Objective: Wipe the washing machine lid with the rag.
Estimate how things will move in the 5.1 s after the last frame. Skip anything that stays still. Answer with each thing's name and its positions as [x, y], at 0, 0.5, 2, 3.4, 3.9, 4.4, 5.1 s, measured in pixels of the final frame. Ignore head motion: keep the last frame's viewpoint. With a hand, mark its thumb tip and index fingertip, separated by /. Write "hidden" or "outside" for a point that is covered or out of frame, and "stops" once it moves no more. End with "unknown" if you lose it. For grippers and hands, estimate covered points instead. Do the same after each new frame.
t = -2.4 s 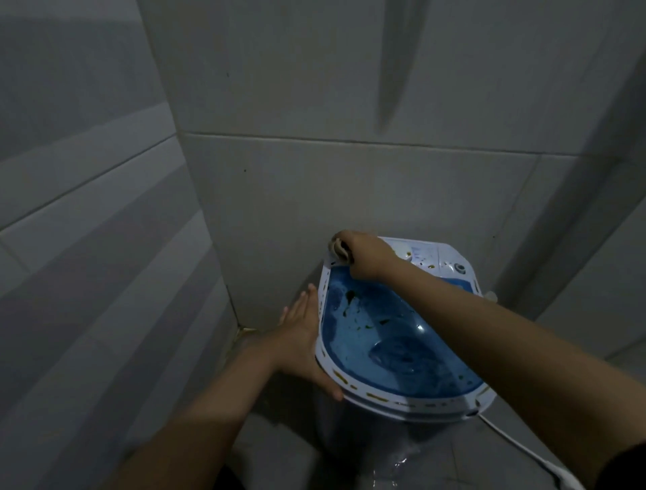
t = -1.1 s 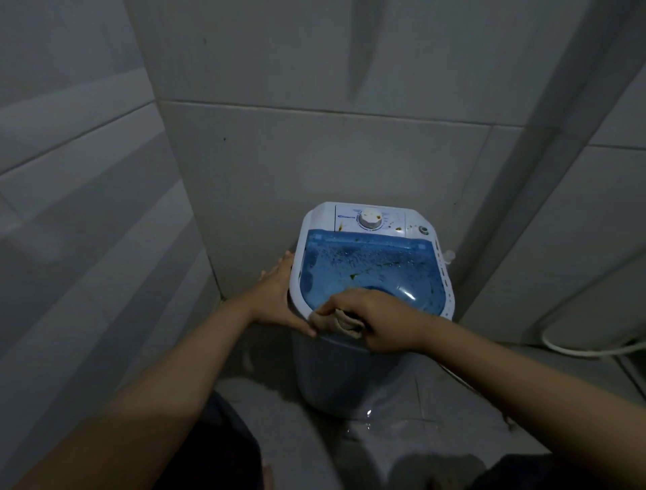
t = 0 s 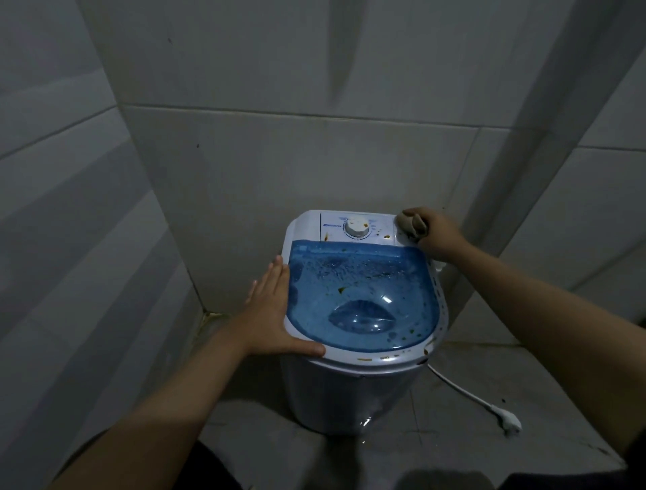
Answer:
frayed tan rag: [411, 224] [435, 265] [372, 367] [334, 232] [323, 254] [342, 293] [363, 230]
right hand: [412, 241]/[404, 214] [440, 286]/[421, 255] [362, 386]/[364, 353] [351, 246]/[327, 225] [340, 265]/[314, 242] [359, 302]/[324, 288] [384, 241]/[357, 223]

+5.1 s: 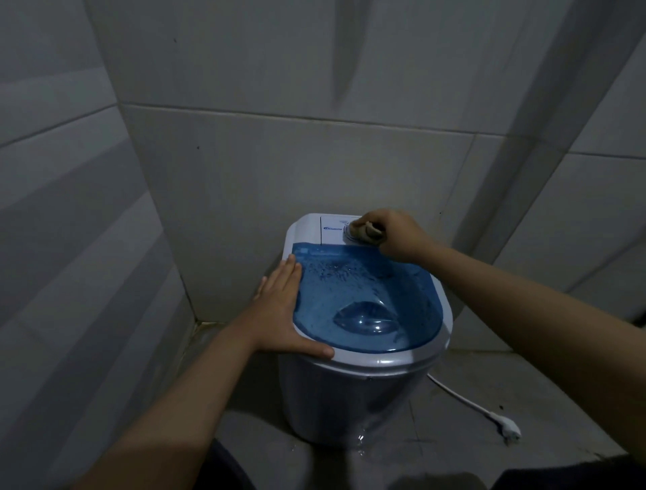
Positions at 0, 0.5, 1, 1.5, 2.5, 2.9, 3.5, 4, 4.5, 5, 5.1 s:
frayed tan rag: [364, 232] [377, 223] [386, 243] [342, 259] [428, 308] [382, 342] [416, 242] [359, 284] [331, 281] [378, 296] [384, 282]
right hand: [386, 243]/[358, 225] [377, 235]/[366, 215] [403, 255]/[377, 243] [364, 266]/[328, 248] [437, 329]/[416, 289] [393, 360]/[383, 326] [427, 261]/[417, 250] [366, 299]/[355, 275] [344, 290]/[319, 278] [396, 303]/[362, 295] [396, 286]/[379, 284]

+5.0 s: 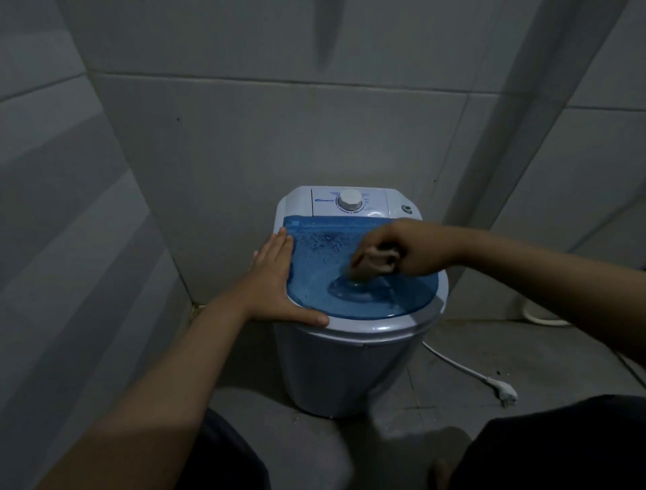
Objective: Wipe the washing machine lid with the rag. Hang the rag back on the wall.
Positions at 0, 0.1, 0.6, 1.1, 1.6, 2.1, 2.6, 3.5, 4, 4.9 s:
frayed tan rag: [371, 264] [378, 249] [360, 263] [355, 274] [368, 274] [354, 260] [365, 251] [423, 260] [413, 189] [363, 13]
left hand: [327, 321]/[293, 229] [326, 321]/[294, 230] [326, 321]/[294, 230] [327, 321]/[294, 231] [327, 320]/[294, 231] [327, 320]/[294, 230] [328, 321]/[294, 231] [334, 321]/[293, 228] [395, 204]/[386, 191] [359, 7]/[341, 8]
right hand: [390, 270]/[355, 263] [390, 253]/[373, 251] [362, 277]/[350, 257] [350, 290]/[337, 267] [356, 263]/[355, 256] [348, 277]/[345, 254] [372, 252]/[356, 238] [421, 268]/[413, 247] [420, 185]/[423, 170] outside/[377, 17]

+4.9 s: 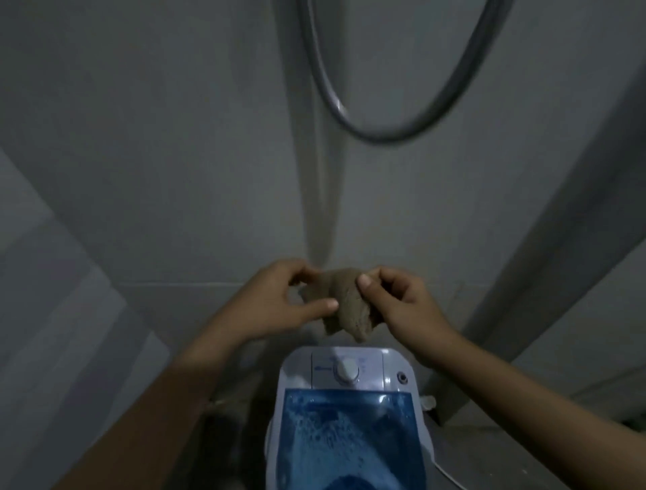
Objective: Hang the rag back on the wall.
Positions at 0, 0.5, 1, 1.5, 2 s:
frayed tan rag: [343, 301] hidden hidden outside outside
left hand: [338, 305]/[325, 281] outside unknown

